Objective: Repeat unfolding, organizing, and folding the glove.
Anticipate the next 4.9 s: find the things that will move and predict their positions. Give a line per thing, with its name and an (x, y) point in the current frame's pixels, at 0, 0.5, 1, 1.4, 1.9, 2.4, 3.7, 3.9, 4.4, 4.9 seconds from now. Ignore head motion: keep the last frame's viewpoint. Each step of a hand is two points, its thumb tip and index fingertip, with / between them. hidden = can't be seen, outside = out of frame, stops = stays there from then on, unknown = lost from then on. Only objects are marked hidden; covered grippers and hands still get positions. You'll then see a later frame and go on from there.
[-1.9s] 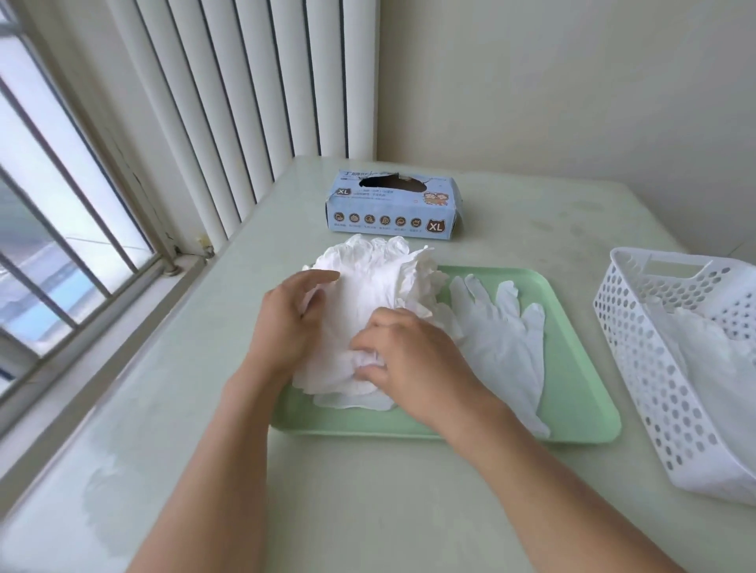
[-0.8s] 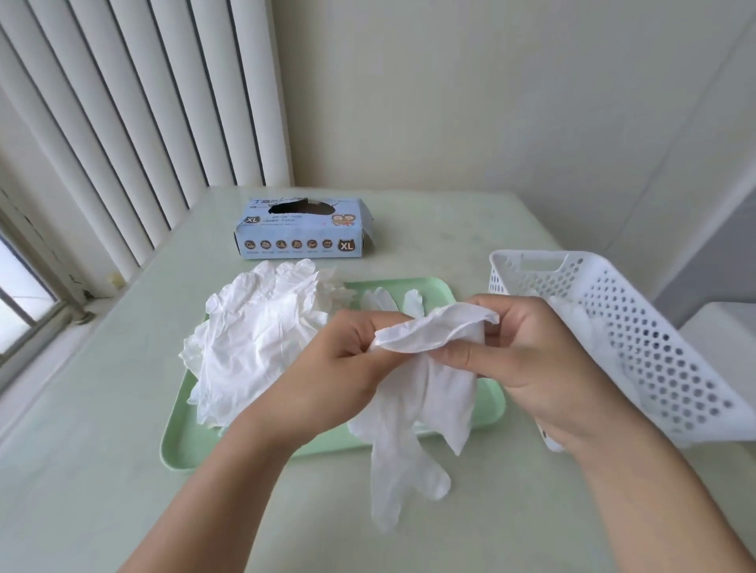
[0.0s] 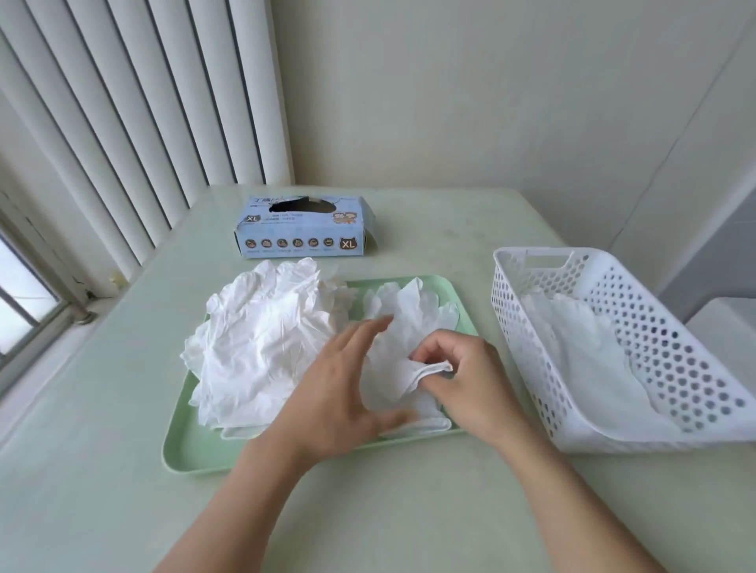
white disposable glove: (423, 422) (423, 422) (423, 422) (404, 378) (421, 400) (421, 400) hidden hidden hidden hidden
white disposable glove: (402, 343) (395, 352) (290, 339) (318, 343) (428, 296) (432, 274) (427, 368) (422, 361) stops
left hand: (417, 401)/(399, 322) (349, 331)/(371, 320) (285, 311)/(307, 323) (315, 295)/(309, 325) (401, 221)/(363, 288) (406, 187)/(366, 227) (436, 355)/(408, 332) (439, 375)/(404, 326) (437, 380)/(403, 324) (441, 430)/(409, 404)
right hand: (418, 376)/(416, 370) (408, 397)/(441, 344) (418, 338)/(424, 322) (388, 352)/(399, 296) (441, 275)/(426, 260) (437, 202)/(444, 207) (432, 321)/(451, 328) (440, 314)/(445, 324) (432, 308)/(440, 302) (429, 396)/(463, 373)

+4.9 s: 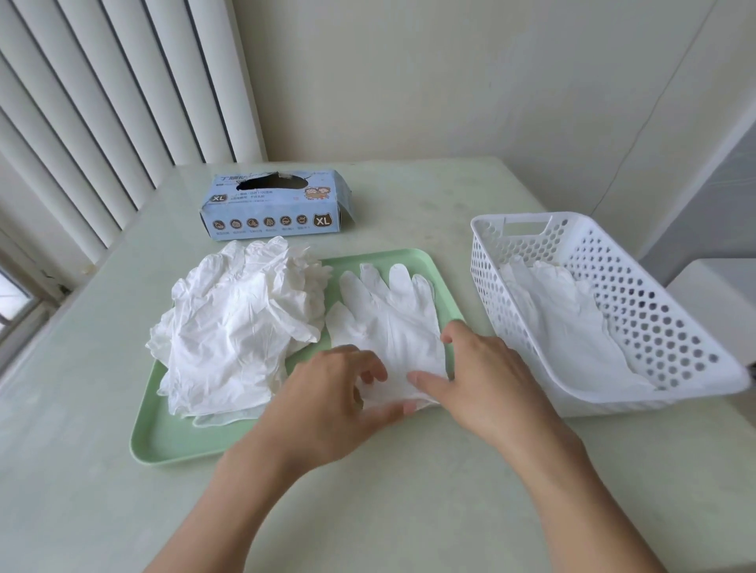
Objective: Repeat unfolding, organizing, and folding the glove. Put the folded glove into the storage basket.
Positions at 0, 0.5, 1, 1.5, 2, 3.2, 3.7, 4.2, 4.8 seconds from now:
white disposable glove: hidden (398, 343) (572, 338) (659, 155) (614, 306) hidden hidden hidden hidden
white disposable glove: (392, 331) (394, 334) (534, 319) (640, 150) (594, 298) (570, 306) (569, 315) stops
white disposable glove: hidden hidden hidden hidden hidden hidden hidden (252, 302) (368, 288)
left hand: (417, 404)/(387, 380) (390, 381)/(396, 374) (524, 244)/(542, 235) (618, 72)/(612, 85) (553, 339)/(571, 341) (546, 335)/(540, 340) (229, 278)/(233, 257) (242, 336)/(193, 267) (385, 345)/(343, 240)
right hand: (407, 371)/(442, 345) (410, 340)/(410, 326) (620, 210)/(554, 207) (701, 60)/(690, 56) (616, 348)/(615, 350) (568, 395)/(531, 335) (240, 377)/(245, 344) (289, 283)/(295, 310) (367, 261)/(346, 264)

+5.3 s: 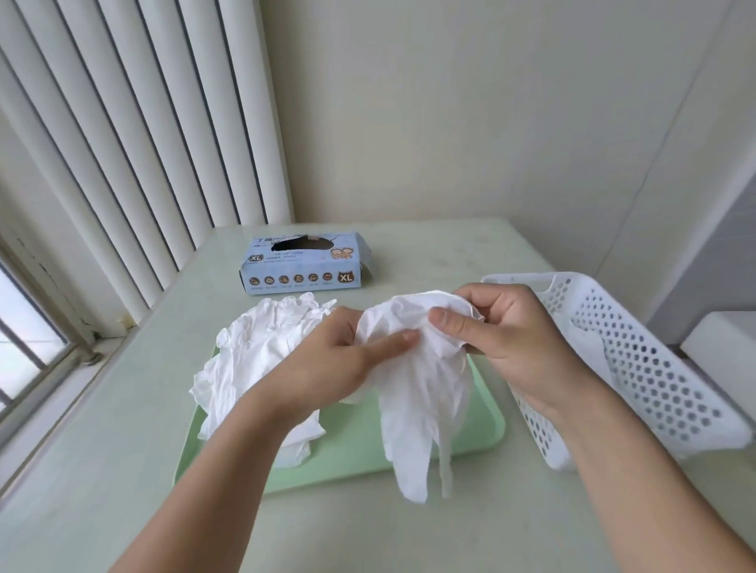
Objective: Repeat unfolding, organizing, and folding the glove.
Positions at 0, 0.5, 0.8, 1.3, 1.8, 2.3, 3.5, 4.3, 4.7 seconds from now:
white disposable glove: (416, 372) (400, 292) (391, 384) (415, 417) (413, 398) (403, 384) (352, 383) stops
white disposable glove: hidden hidden hidden hidden hidden hidden (274, 367) (307, 362) (391, 300)
left hand: (414, 332)/(414, 359) (397, 297)/(394, 302) (402, 434)/(391, 436) (414, 414)/(412, 411) (415, 423)/(414, 386) (412, 428)/(407, 390) (241, 363)/(258, 339) (262, 388)/(262, 329) (259, 394)/(265, 340)
right hand: (434, 317)/(433, 326) (430, 285)/(428, 280) (438, 429)/(459, 438) (391, 376)/(390, 351) (384, 330)/(394, 324) (401, 313)/(403, 312) (261, 440)/(268, 414) (324, 353)/(311, 349) (415, 278)/(404, 270)

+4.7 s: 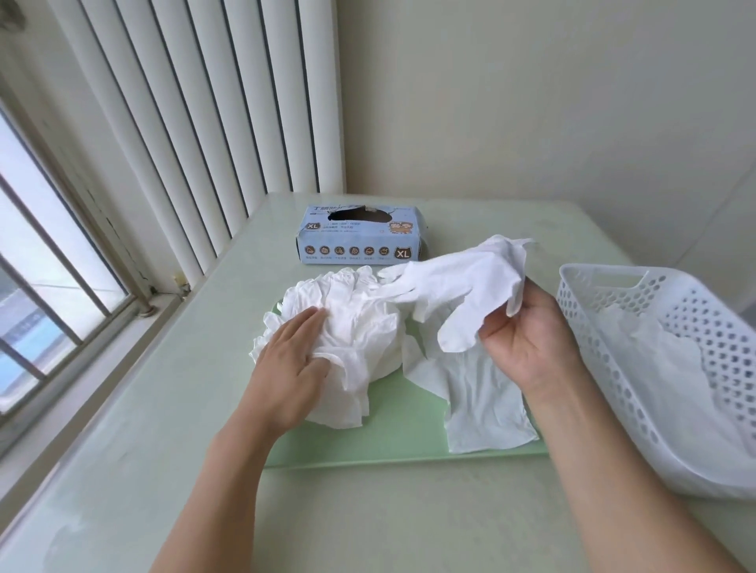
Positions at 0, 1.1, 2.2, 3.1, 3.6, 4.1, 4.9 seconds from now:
white disposable glove: (467, 281) (507, 332) (471, 346) (471, 378) (466, 378) (460, 383) (470, 362)
left hand: (319, 365)/(324, 310) (502, 270)/(508, 295) (470, 402)/(477, 395) (470, 399)/(438, 368) (468, 402)/(420, 389) (472, 400)/(428, 374) (487, 429)/(464, 414)
right hand: (498, 259)/(485, 250) (536, 280)/(504, 271) (510, 393)/(501, 387) (465, 328)/(454, 315) (438, 323)/(446, 311) (422, 319)/(423, 314) (487, 409)/(521, 393)

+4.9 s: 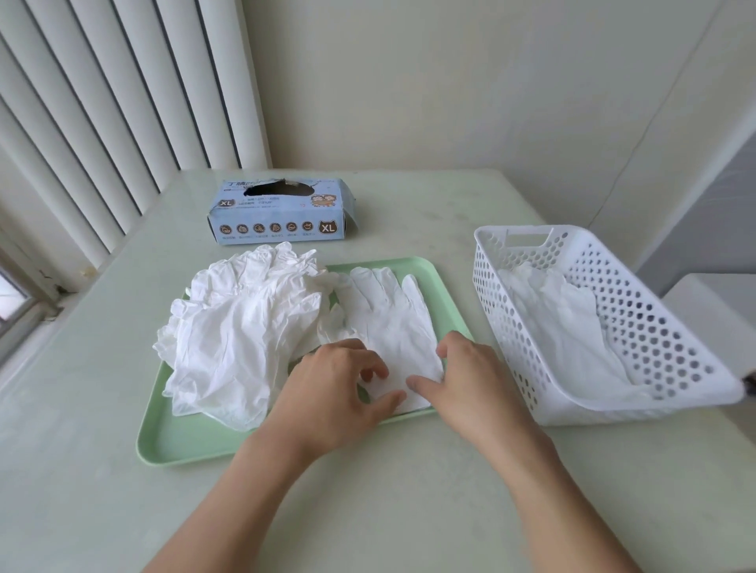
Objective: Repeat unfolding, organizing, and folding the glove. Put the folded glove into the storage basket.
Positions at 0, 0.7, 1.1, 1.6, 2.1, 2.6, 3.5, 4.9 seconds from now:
white disposable glove: hidden (393, 331) (516, 362) (742, 260) (704, 112) (645, 317) hidden hidden
white disposable glove: (390, 331) (385, 318) (451, 336) (637, 251) (639, 126) (584, 309) (561, 321) (558, 320)
left hand: (406, 393)/(386, 381) (425, 396)/(387, 378) (477, 265)/(436, 293) (701, 153)/(688, 156) (672, 85)/(635, 105) (576, 364)/(579, 361) (559, 381)/(533, 335) (421, 252)/(433, 241)
right hand: (409, 374)/(441, 355) (404, 348)/(425, 298) (491, 330)/(476, 242) (747, 141)/(703, 147) (726, 66)/(694, 73) (611, 355)/(604, 355) (563, 357)/(532, 272) (513, 278)/(497, 258)

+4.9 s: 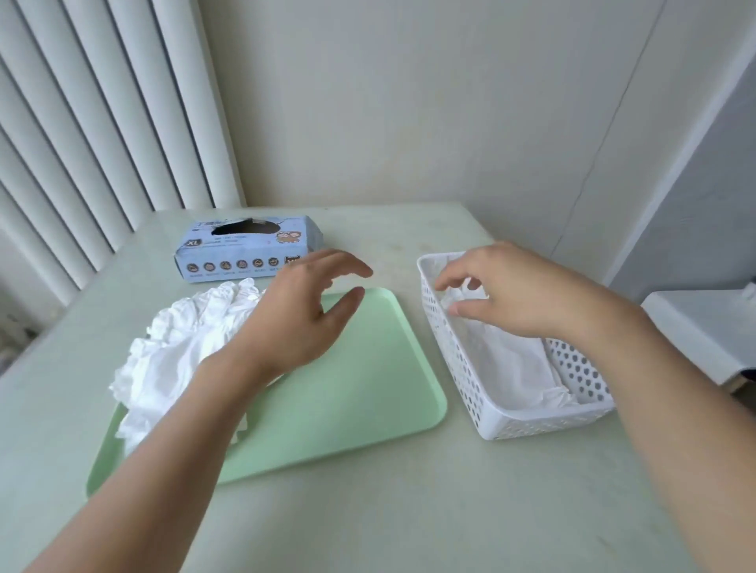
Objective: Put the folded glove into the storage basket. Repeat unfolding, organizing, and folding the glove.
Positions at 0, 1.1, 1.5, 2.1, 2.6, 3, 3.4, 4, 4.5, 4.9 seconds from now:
white disposable glove: hidden (232, 337) (337, 292) (321, 339) (317, 339) (328, 246) (343, 370) (360, 395) (352, 377) (344, 367)
left hand: (358, 285)/(370, 275) (208, 397)/(161, 317) (174, 372)/(181, 342) (311, 278)/(333, 305) (316, 272)/(323, 292) (318, 254)/(318, 250) (347, 444)/(338, 429) (355, 411)/(344, 378) (343, 405)/(338, 370) (350, 410)/(335, 356)
right hand: (447, 306)/(433, 287) (259, 315)/(257, 326) (339, 287)/(345, 283) (321, 302)/(364, 287) (341, 277)/(342, 268) (359, 261)/(348, 226) (387, 415)/(363, 420) (332, 331)/(350, 315) (330, 312)/(340, 292) (356, 402)/(368, 358)

